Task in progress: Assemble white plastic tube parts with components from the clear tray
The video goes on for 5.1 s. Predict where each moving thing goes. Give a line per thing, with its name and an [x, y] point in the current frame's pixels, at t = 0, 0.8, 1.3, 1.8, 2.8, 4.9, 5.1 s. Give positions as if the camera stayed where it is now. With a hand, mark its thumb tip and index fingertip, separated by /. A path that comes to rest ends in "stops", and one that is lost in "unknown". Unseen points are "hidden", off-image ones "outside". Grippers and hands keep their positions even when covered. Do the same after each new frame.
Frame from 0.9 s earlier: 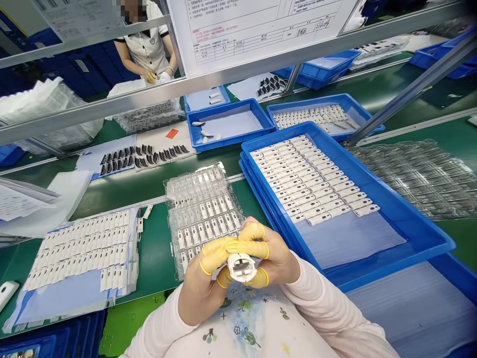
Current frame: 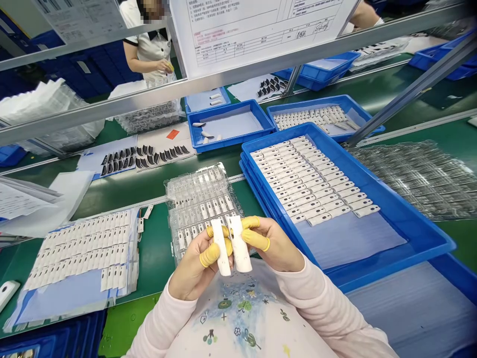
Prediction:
white plastic half-tube shell: [221, 248] [225, 252] [232, 261] [221, 244] [217, 232] hidden hidden
white plastic half-tube shell: [240, 244] [245, 254] [247, 256] [238, 239] [231, 229] hidden hidden
left hand: [218, 244]/[227, 237] [222, 251]/[222, 238] [225, 255]/[225, 250] [215, 231]/[219, 219] [209, 225]/[212, 216] [196, 215]/[196, 211] [203, 225]/[203, 220]
right hand: [240, 234]/[234, 236] [248, 241]/[242, 239] [250, 242]/[241, 239] [236, 222]/[226, 229] [230, 212]/[225, 217] [279, 200]/[278, 192] [343, 204]/[347, 200]

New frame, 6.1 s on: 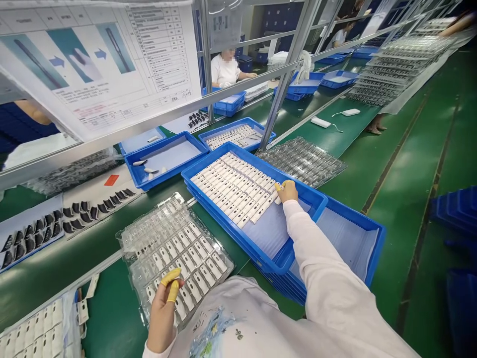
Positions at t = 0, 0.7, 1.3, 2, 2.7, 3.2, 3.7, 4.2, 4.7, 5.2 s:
white plastic half-tube shell: hidden [159, 286] [125, 309] [119, 312] [124, 357] outside [128, 352] [120, 312] [91, 341] [101, 333]
white plastic half-tube shell: [278, 199] [195, 275] [183, 293] [173, 288] [187, 324] [186, 334] [186, 325] [185, 276] [184, 295] [182, 293]
left hand: [176, 279]/[176, 272] [188, 270]/[180, 251] [171, 298]/[177, 265] [176, 309]/[160, 281] [182, 331]/[172, 304] [186, 330]/[185, 301] [183, 331]/[179, 298] [169, 303]/[155, 281] [153, 317]/[165, 282] [154, 308]/[168, 276]
right hand: [277, 185]/[281, 185] [173, 259]/[193, 256] [166, 289]/[168, 272] [159, 321]/[145, 277] [166, 354]/[128, 332] outside/[123, 344] [166, 348]/[135, 325] [172, 294]/[178, 280] [174, 288]/[174, 283] [170, 279]/[177, 281]

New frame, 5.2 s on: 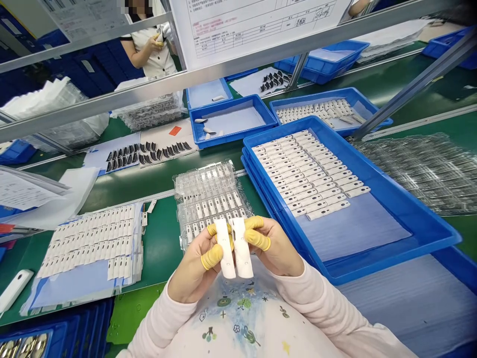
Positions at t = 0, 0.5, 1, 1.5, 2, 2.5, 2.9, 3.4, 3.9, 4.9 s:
white plastic half-tube shell: [225, 249] [230, 254] [229, 255] [233, 255] [225, 248] [221, 232] [220, 225] [217, 227] [211, 241] [183, 203]
white plastic half-tube shell: [241, 248] [249, 252] [246, 255] [248, 250] [242, 245] [236, 227] [234, 222] [230, 223] [228, 236] [195, 200]
left hand: [223, 247]/[231, 228] [225, 254]/[226, 237] [227, 251]/[225, 239] [220, 242]/[228, 241] [218, 245]/[223, 227] [214, 224]/[217, 209] [211, 221]/[215, 207] [209, 221]/[213, 208] [205, 229]/[213, 223] [189, 208]/[186, 203]
right hand: [244, 232]/[241, 236] [251, 233]/[246, 235] [250, 238]/[241, 237] [249, 232]/[240, 236] [245, 230]/[230, 227] [235, 212]/[227, 216] [233, 207]/[227, 210] [229, 210]/[225, 213] [223, 218]/[218, 222] [189, 210]/[190, 204]

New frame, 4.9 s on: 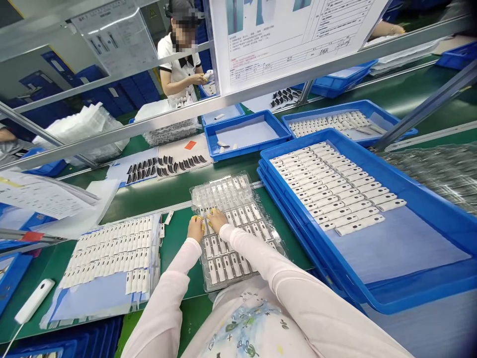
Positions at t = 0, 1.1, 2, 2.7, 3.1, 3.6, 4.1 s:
white plastic half-tube shell: [367, 212] hidden [318, 224] [282, 251] [288, 271] [283, 273] [294, 301]
white plastic half-tube shell: [373, 220] hidden [333, 239] [315, 264] [324, 274] [312, 277] [318, 301]
left hand: [205, 221]/[202, 216] [235, 241]/[232, 236] [276, 246]/[283, 223] [282, 271]/[283, 246] [289, 294]/[288, 268] [281, 294]/[279, 259] [285, 302]/[288, 271]
right hand: [206, 223]/[206, 217] [368, 211]/[379, 213] [307, 216]/[320, 227] [289, 244]/[292, 237] [310, 271]/[305, 257] [294, 306]/[289, 251] [301, 314]/[277, 278]

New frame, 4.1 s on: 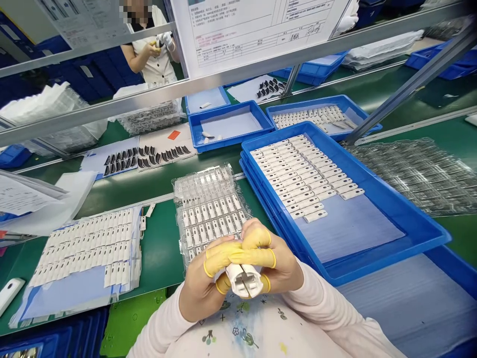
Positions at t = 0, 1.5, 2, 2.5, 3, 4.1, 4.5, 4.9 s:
white plastic half-tube shell: [238, 280] [229, 254] [232, 260] [232, 257] [236, 262] [222, 239] stops
white plastic half-tube shell: [253, 279] [241, 251] [245, 258] [268, 268] [282, 266] [237, 238] stops
left hand: [240, 282]/[242, 254] [226, 256]/[235, 234] [229, 260]/[238, 238] [229, 258]/[239, 238] [234, 264]/[242, 242] [222, 242]/[227, 225] [218, 240]/[225, 223] [218, 239]/[225, 223]
right hand: [244, 291]/[226, 261] [248, 269]/[225, 235] [236, 272]/[225, 244] [243, 254]/[234, 251] [249, 250]/[254, 252] [239, 231]/[240, 222] [237, 225]/[234, 223] [239, 239]/[234, 221]

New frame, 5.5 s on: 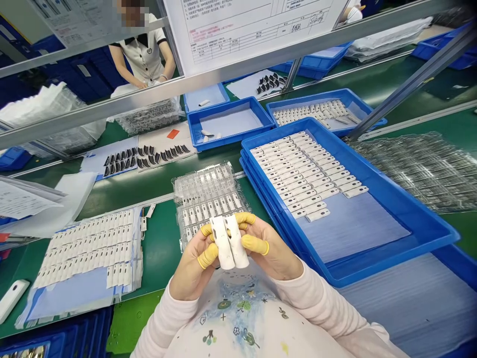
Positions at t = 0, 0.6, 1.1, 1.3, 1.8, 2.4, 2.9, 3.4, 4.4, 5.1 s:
white plastic half-tube shell: [222, 243] [227, 252] [223, 250] [219, 245] [216, 231] [213, 228] [213, 224] [212, 190] hidden hidden
white plastic half-tube shell: [237, 242] [242, 248] [240, 247] [235, 241] [230, 228] [228, 225] [233, 218] [233, 179] hidden hidden
clear plastic tray of white shells: [212, 217] [212, 217] [212, 217] [212, 217] [212, 217] [212, 217] [212, 217] [212, 217] [212, 217] [238, 226]
left hand: [217, 245]/[224, 228] [220, 248]/[223, 245] [214, 240]/[221, 231] [215, 239]/[218, 225] [206, 228]/[210, 210] [203, 227]/[208, 208] [211, 215]/[210, 214] [216, 187]/[214, 185] [230, 186]/[226, 183] [217, 223]/[215, 219]
right hand: [242, 239]/[232, 224] [245, 240]/[235, 228] [242, 238]/[228, 222] [237, 229]/[224, 222] [225, 214]/[224, 216] [224, 215]/[222, 216] [226, 215]/[231, 213] [228, 181]/[229, 177] [229, 189]/[231, 185] [228, 184]/[229, 179]

